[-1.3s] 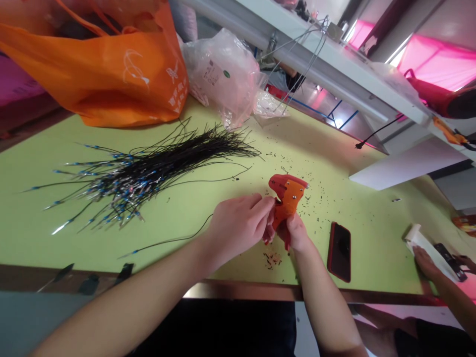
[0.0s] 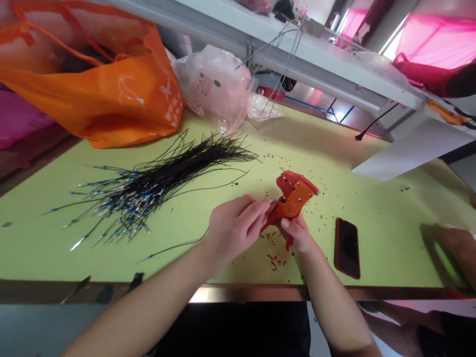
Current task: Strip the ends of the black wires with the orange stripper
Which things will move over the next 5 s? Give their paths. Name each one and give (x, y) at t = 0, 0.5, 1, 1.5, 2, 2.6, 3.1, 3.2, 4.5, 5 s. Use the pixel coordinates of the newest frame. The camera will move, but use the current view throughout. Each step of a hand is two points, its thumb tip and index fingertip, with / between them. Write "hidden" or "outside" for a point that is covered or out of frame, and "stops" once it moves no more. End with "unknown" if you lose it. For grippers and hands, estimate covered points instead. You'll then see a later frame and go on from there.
orange and red wire stripper: (291, 202) (280, 205) (281, 204) (280, 203) (301, 196) (299, 194) (309, 188) (309, 188) (298, 189) (298, 189)
bundle of black wires: (170, 174) (170, 174) (170, 174) (170, 174) (170, 174) (170, 174) (170, 174) (170, 174) (183, 167) (182, 168)
black wire with blue tip: (207, 231) (208, 225) (207, 224) (209, 221) (210, 222) (217, 220) (237, 214) (229, 215) (190, 191) hidden
left hand: (262, 207)/(269, 206) (259, 208)/(265, 210) (259, 210)/(264, 214) (260, 210)/(266, 211) (262, 209)/(266, 213) (268, 209)/(271, 208) (228, 220)/(231, 219) (217, 221)/(220, 221) (186, 177)/(187, 164) (176, 171)/(183, 158)
right hand: (279, 220)/(268, 218) (275, 222)/(263, 221) (278, 220)/(266, 229) (276, 219)/(270, 231) (281, 209)/(278, 206) (278, 202)/(279, 200) (290, 190)/(293, 190) (290, 190)/(293, 190) (281, 193)/(283, 192) (282, 192)/(283, 192)

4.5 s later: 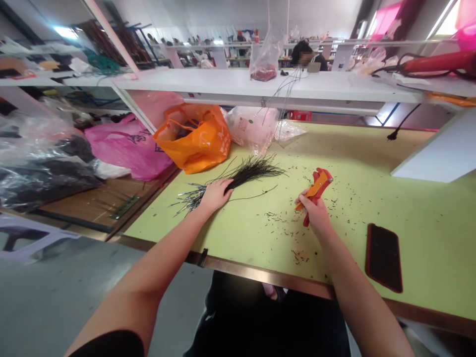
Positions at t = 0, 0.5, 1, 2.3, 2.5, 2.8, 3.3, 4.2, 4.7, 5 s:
black wire with blue tip: hidden hidden hidden hidden hidden hidden hidden hidden (246, 182) (229, 167)
left hand: (231, 189)/(232, 180) (225, 185)/(230, 176) (234, 185)/(236, 181) (225, 204)/(230, 203) (225, 195)/(229, 194) (218, 184)/(223, 181) (228, 184)/(231, 182) (249, 184)/(249, 185) (247, 182)/(247, 183) (230, 156)/(228, 159)

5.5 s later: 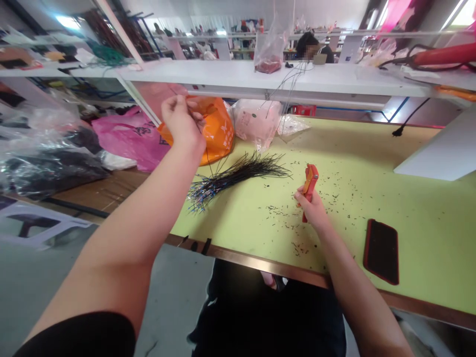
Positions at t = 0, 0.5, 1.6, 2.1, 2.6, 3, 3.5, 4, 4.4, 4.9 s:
orange and red wire stripper: (309, 185) (306, 186) (301, 195) (300, 199) (298, 201) (296, 202) (295, 200) (292, 199) (309, 187) (295, 197)
black wire with blue tip: (190, 111) (228, 148) (249, 198) (241, 195) (241, 199) (240, 203) (239, 204) (237, 203) (238, 202) (241, 205)
left hand: (165, 93)/(179, 95) (235, 127)/(233, 129) (279, 192)/(281, 196) (270, 189)/(280, 184) (272, 190)/(278, 192) (271, 193)/(277, 196) (270, 192)/(275, 195) (264, 191)/(273, 192) (268, 187)/(273, 185) (276, 195)/(280, 196)
right hand: (294, 192)/(297, 192) (293, 193)/(297, 192) (295, 208)/(290, 211) (299, 213)/(290, 217) (298, 214)/(291, 220) (296, 211)/(290, 222) (292, 211)/(292, 222) (288, 211)/(290, 222) (306, 193)/(298, 199) (288, 209)/(281, 214)

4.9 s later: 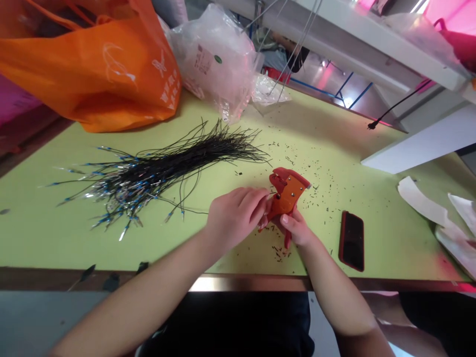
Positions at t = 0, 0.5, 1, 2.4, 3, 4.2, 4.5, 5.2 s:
orange and red wire stripper: (287, 199) (288, 200) (291, 203) (292, 202) (299, 201) (322, 182) stops
bundle of black wires: (170, 165) (170, 165) (170, 165) (170, 165) (170, 165) (170, 165) (170, 165) (191, 156)
black wire with blue tip: (205, 213) (210, 215) (211, 216) (211, 216) (211, 215) (223, 176) hidden hidden
left hand: (263, 196)/(267, 196) (269, 205)/(273, 204) (272, 211)/(275, 211) (272, 212)/(278, 210) (270, 210)/(274, 210) (244, 177)/(241, 182) (205, 160)/(205, 162) (222, 163)/(211, 137)
right hand: (280, 219)/(265, 219) (281, 219)/(267, 215) (283, 229)/(269, 227) (282, 226)/(271, 231) (286, 222)/(279, 228) (308, 178)/(307, 182) (307, 179)/(306, 183) (311, 177)/(308, 182)

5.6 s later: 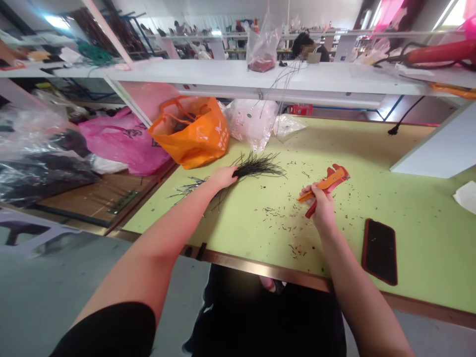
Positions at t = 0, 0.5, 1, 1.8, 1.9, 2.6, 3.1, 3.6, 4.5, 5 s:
orange and red wire stripper: (325, 186) (324, 186) (323, 186) (321, 187) (320, 187) stops
left hand: (237, 178)/(238, 168) (241, 181)/(240, 171) (234, 173)/(237, 172) (238, 180)/(234, 169) (238, 180)/(236, 171) (222, 203)/(217, 205) (203, 191)/(201, 192) (216, 194)/(218, 196) (223, 188)/(212, 176) (234, 187)/(224, 174)
right hand: (311, 183)/(313, 188) (310, 184)/(311, 188) (311, 183)/(311, 188) (309, 183)/(309, 189) (309, 183)/(308, 189) (309, 184)/(307, 191) stops

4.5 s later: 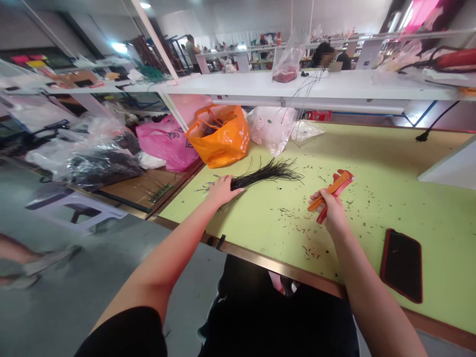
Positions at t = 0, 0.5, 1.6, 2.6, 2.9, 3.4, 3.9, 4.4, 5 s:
orange and red wire stripper: (332, 191) (334, 190) (329, 192) (333, 191) (333, 191) (338, 189) (330, 192) (314, 197) (325, 193)
black wire with blue tip: hidden hidden (242, 161) (222, 126) (279, 205) (275, 203) (273, 202) (263, 214) (250, 211)
left hand: (242, 188)/(233, 176) (252, 187)/(243, 175) (244, 161)/(245, 162) (223, 112)/(226, 112) (274, 207)/(277, 209) (294, 200)/(296, 203) (287, 199)/(291, 203) (301, 216)/(299, 214) (280, 197)/(286, 197)
right hand: (319, 187)/(319, 193) (321, 187)/(321, 193) (321, 187)/(318, 201) (325, 188)/(322, 199) (324, 192)/(318, 198) (319, 192)/(319, 193) (316, 190)/(315, 199) (299, 200)/(302, 205) (309, 197)/(309, 195)

